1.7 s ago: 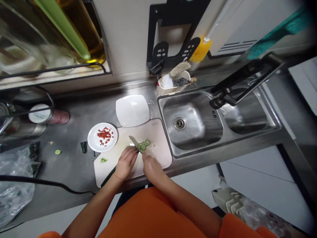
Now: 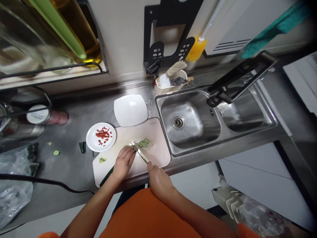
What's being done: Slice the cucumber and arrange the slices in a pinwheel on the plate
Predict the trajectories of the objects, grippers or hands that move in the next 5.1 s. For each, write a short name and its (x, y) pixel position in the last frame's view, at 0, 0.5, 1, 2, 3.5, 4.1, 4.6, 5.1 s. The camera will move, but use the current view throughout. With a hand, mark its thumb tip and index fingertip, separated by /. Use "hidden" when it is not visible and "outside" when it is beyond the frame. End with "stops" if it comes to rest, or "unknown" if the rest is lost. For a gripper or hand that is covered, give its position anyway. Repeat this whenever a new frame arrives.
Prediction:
kitchen knife: (143, 157) (142, 154) (137, 147) (140, 152) (157, 150) (157, 154) (147, 163) (147, 158)
long dark green cucumber: (115, 167) (115, 166) (115, 166) (92, 167) (93, 175) stops
left hand: (134, 154)/(136, 150) (134, 154)/(136, 150) (133, 154)/(136, 150) (95, 164)/(84, 159) (147, 150)/(144, 143) (151, 149)/(147, 142) (124, 148)/(126, 146) (130, 152)/(125, 142)
right hand: (156, 172)/(150, 166) (154, 170)/(148, 165) (146, 158)/(142, 157) (154, 162)/(148, 159) (160, 154)/(158, 154) (160, 158)/(157, 158) (160, 169)/(156, 167) (158, 165)/(153, 164)

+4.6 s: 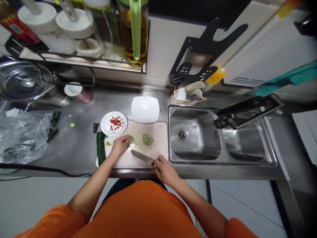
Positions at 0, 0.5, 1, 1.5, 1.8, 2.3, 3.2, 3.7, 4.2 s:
kitchen knife: (147, 159) (148, 155) (147, 154) (145, 151) (143, 154) (142, 155) (146, 159) (151, 157) (151, 159)
round cucumber slice: (132, 141) (133, 145) (134, 144) (134, 142) (134, 142) (134, 143) (134, 143) (123, 137) (123, 138)
left hand: (131, 139)/(133, 138) (135, 144)/(133, 135) (134, 147)/(135, 143) (134, 145)/(133, 141) (134, 145)/(133, 141) (134, 145)/(134, 141) (133, 144)/(133, 141) (124, 141)/(123, 136) (144, 141)/(147, 139)
right hand: (157, 167)/(153, 165) (156, 164)/(151, 161) (154, 163)/(151, 160) (154, 163)/(149, 158) (151, 165)/(147, 162) (151, 165)/(146, 161) (156, 172)/(150, 167) (162, 172)/(155, 166) (162, 172)/(156, 167)

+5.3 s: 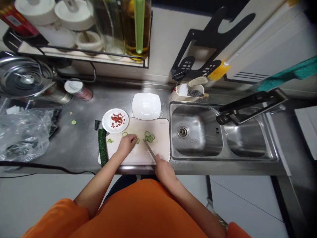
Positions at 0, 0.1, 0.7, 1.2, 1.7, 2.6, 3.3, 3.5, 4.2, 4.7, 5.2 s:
kitchen knife: (152, 152) (151, 151) (145, 152) (145, 152) (144, 152) (151, 156) (151, 157) (151, 157) (151, 155) (150, 152) (145, 151)
round cucumber slice: (137, 141) (137, 140) (137, 141) (137, 140) (137, 140) (124, 136) stops
round cucumber slice: hidden hidden hidden hidden hidden hidden hidden (149, 139) (138, 140) stops
left hand: (136, 140)/(137, 139) (136, 141)/(137, 138) (136, 142)/(136, 139) (136, 142)/(136, 139) (136, 142)/(136, 139) (121, 136)/(122, 135) (149, 139)/(152, 137) (149, 139)/(152, 139) (138, 138)/(142, 138) (136, 142)/(136, 139) (136, 142)/(137, 138)
right hand: (162, 166)/(156, 160) (161, 165)/(155, 159) (154, 164)/(149, 160) (154, 163)/(149, 160) (153, 163)/(148, 159) (162, 170)/(156, 166) (162, 168)/(156, 164) (162, 168)/(155, 164) (160, 167)/(156, 164) (159, 166)/(154, 160) (153, 162)/(149, 158)

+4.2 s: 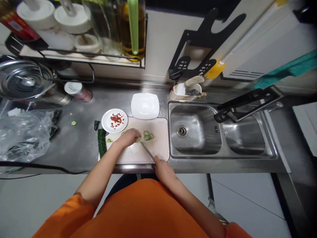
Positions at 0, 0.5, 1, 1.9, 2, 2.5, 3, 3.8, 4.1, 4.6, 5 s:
kitchen knife: (150, 153) (149, 151) (144, 150) (144, 150) (143, 150) (147, 153) (150, 154) (150, 155) (150, 154) stops
round cucumber slice: (137, 139) (136, 139) (136, 139) (137, 139) (137, 139) (137, 140) (124, 135) stops
round cucumber slice: hidden hidden hidden hidden hidden hidden hidden (145, 135) (139, 134) (138, 139) (138, 139)
left hand: (137, 137)/(141, 137) (135, 142)/(136, 138) (135, 141)/(136, 137) (136, 141)/(136, 137) (135, 141)/(136, 137) (135, 140)/(135, 140) (122, 136)/(121, 135) (144, 134)/(146, 133) (139, 134)/(140, 133) (137, 140)/(138, 138) (137, 141)/(137, 137)
right hand: (159, 166)/(155, 162) (159, 164)/(153, 159) (153, 161)/(148, 157) (152, 161)/(147, 157) (152, 161)/(146, 156) (158, 166)/(152, 161) (161, 167)/(155, 161) (161, 165)/(155, 161) (162, 166)/(155, 162) (161, 165)/(156, 159) (157, 164)/(152, 158)

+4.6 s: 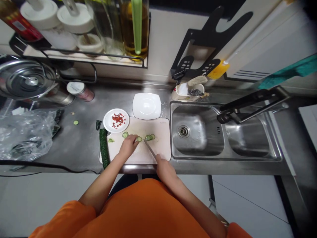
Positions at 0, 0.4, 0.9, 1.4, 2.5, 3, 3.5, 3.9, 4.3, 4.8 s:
kitchen knife: (152, 152) (150, 152) (147, 152) (147, 152) (151, 156) (151, 156) (152, 157) (152, 155) (150, 152) (146, 151)
round cucumber slice: (139, 139) (140, 139) (140, 139) (139, 139) (128, 136) (125, 135) stops
round cucumber slice: hidden hidden hidden hidden hidden hidden (148, 137) (138, 139) stops
left hand: (138, 141)/(139, 138) (138, 141)/(139, 137) (138, 141)/(138, 137) (138, 141)/(138, 137) (129, 136)/(127, 136) (139, 137)/(140, 133) (146, 138)/(147, 138) (137, 138)/(137, 139) (136, 141)/(137, 138) (136, 141)/(137, 137)
right hand: (162, 166)/(157, 160) (159, 164)/(153, 159) (155, 162)/(151, 158) (154, 162)/(150, 157) (162, 170)/(156, 164) (163, 170)/(157, 164) (164, 171)/(156, 165) (163, 168)/(157, 165) (160, 166)/(154, 160) (153, 160)/(149, 156)

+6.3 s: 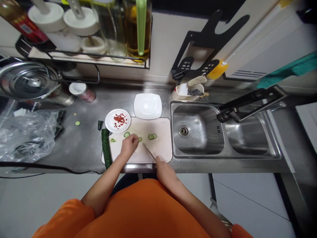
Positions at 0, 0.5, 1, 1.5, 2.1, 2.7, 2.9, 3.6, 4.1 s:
kitchen knife: (152, 155) (152, 155) (152, 156) (152, 155) (153, 152) (148, 151) stops
round cucumber slice: (140, 139) (127, 135) stops
round cucumber slice: hidden hidden (150, 137) (149, 137) (139, 139) stops
left hand: (138, 139)/(137, 141) (126, 136)/(126, 135) (148, 137)/(150, 135) (147, 138)/(147, 138) (139, 140)/(139, 137) stops
right hand: (163, 168)/(156, 161) (163, 169)/(157, 163) (163, 168)/(156, 161) (164, 168)/(157, 162) (163, 165)/(158, 161) (156, 161)/(152, 156) (155, 161)/(151, 156) stops

